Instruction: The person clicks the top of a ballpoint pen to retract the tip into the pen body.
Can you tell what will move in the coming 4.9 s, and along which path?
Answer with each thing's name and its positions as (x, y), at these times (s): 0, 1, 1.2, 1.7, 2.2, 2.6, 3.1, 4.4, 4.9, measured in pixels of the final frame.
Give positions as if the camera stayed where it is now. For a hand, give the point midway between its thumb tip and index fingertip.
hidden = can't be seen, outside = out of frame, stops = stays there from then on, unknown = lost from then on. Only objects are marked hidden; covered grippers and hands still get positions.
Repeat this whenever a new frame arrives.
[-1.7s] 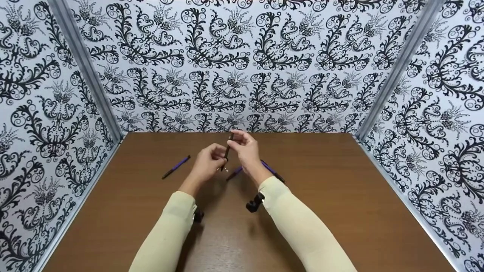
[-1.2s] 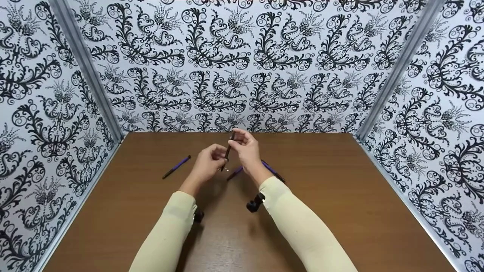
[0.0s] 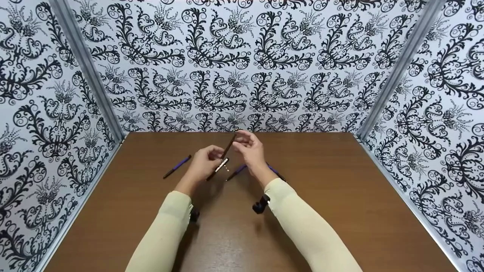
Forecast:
black ballpoint pen: (226, 150) (206, 156) (203, 158) (200, 160) (197, 163) (195, 164) (195, 166) stops
left hand: (225, 159) (206, 163) (202, 164) (197, 166) (195, 168) stops
right hand: (237, 140) (251, 149) (254, 150) (260, 153) (262, 155) (263, 155) (265, 155) stops

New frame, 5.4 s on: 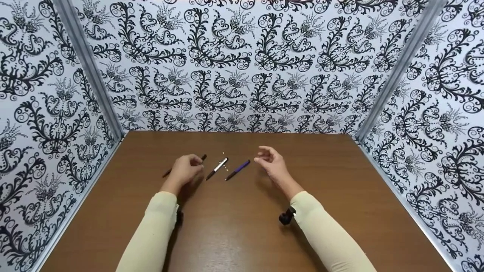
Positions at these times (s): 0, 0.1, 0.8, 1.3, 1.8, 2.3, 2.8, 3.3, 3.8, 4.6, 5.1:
white and black ballpoint pen: (217, 168) (217, 168) (217, 168) (217, 168) (217, 168) (217, 169) (217, 169) (218, 165) (228, 159) (239, 159) (240, 159)
left hand: (204, 167) (207, 167) (218, 169) (220, 169) (219, 171) (217, 172) (216, 172) (218, 169) (229, 164) (240, 164) (240, 164)
right hand: (258, 156) (256, 155) (243, 153) (237, 153) (235, 152) (236, 152) (237, 153) (239, 152) (242, 151) (248, 146) (247, 147)

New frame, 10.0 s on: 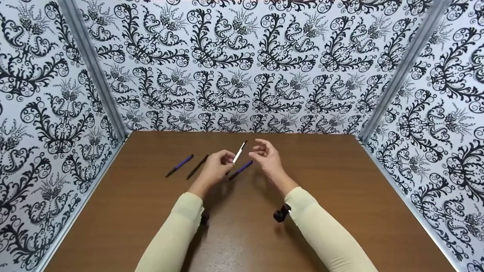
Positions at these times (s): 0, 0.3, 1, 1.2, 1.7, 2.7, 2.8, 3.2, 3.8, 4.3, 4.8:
white and black ballpoint pen: (236, 158) (234, 159) (229, 160) (228, 161) (225, 162) (223, 166) (223, 166) (224, 168) (222, 169) (221, 169) (227, 163)
left hand: (236, 164) (233, 165) (227, 166) (226, 166) (223, 168) (223, 169) (222, 169) stops
right hand: (253, 149) (255, 152) (262, 156) (263, 157) (266, 159) (268, 159) stops

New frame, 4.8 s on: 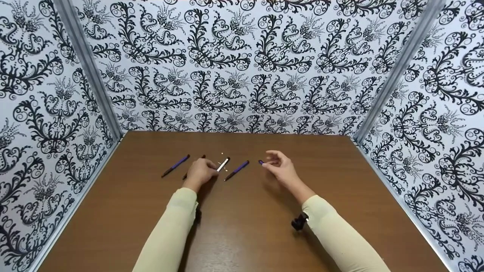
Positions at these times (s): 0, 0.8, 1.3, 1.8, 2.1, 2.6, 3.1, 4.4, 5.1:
blue ballpoint pen with black grip: (237, 170) (237, 170) (237, 170) (237, 170) (237, 170) (237, 170) (237, 170) (238, 168) (242, 160)
left hand: (219, 173) (226, 171) (234, 170) (237, 171) (238, 171) (237, 173) (236, 174) (238, 170) (242, 164)
right hand: (266, 161) (260, 159) (256, 158) (251, 157) (251, 157) (249, 159) (249, 161) (250, 158) (253, 151)

